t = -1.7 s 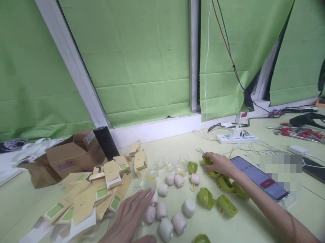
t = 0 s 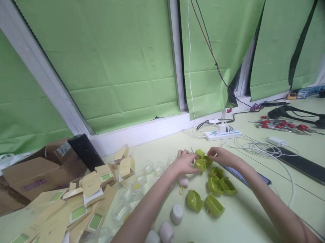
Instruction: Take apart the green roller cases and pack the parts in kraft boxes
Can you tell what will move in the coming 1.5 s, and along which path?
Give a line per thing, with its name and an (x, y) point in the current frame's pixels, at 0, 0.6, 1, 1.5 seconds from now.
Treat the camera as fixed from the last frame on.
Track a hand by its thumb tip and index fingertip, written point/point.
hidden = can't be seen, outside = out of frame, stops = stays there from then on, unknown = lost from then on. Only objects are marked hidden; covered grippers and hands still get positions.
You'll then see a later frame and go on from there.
green case shell: (228, 186) (228, 186) (229, 185) (217, 176)
green case shell: (200, 165) (193, 161) hidden hidden
green case shell: (215, 186) (214, 187) (199, 169) (190, 173)
left hand: (202, 170)/(199, 163) (216, 182)/(211, 183) (201, 160)/(196, 156) (201, 217)/(200, 196)
right hand: (209, 158)/(208, 158) (206, 156)/(208, 161) (231, 196)/(223, 182) (214, 215)/(206, 202)

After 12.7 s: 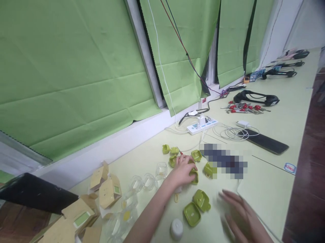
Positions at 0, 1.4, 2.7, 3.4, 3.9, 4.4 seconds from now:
green case shell with slot: (191, 215) (191, 215) (191, 215) (191, 215) (192, 230) outside
green case shell: (209, 170) (205, 166) stops
pale pink roller: hidden (176, 189) (152, 176) (162, 192) (170, 203) (170, 203)
left hand: (195, 176)/(199, 172) (167, 172)/(167, 163) (152, 170)/(153, 169) (182, 201)/(182, 197) outside outside

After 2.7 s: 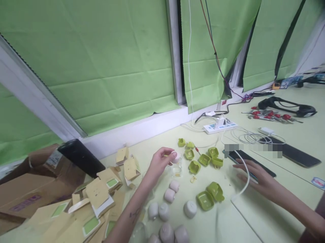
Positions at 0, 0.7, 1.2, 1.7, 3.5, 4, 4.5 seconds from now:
smartphone: (251, 164) (251, 164) (251, 164) (251, 164) (245, 167) (248, 169) (250, 172)
green case shell with slot: (205, 200) (205, 200) (207, 208) (170, 214) (161, 225) stops
pale pink roller: (175, 157) (184, 171) (189, 179) stops
left hand: (176, 152)/(175, 153) (198, 184)/(198, 182) (211, 221)/(210, 217) (157, 214)/(167, 210) (153, 225)/(160, 212) stops
right hand: (240, 174)/(236, 168) (206, 174)/(201, 180) (198, 182)/(201, 188) (197, 180)/(200, 187) (239, 163)/(246, 158) unknown

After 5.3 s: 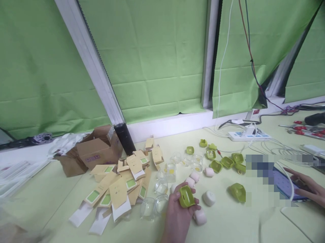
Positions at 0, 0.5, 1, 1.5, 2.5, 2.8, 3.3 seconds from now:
green case shell with slot: (187, 196) (181, 198) (187, 189) (191, 190) (194, 189) (194, 191) (194, 201)
left hand: (181, 191)/(187, 186) (176, 187)/(186, 186) (181, 186)/(186, 186) (186, 190)/(190, 190) (192, 194)/(191, 189) (193, 194)/(193, 196) (194, 200)/(190, 201)

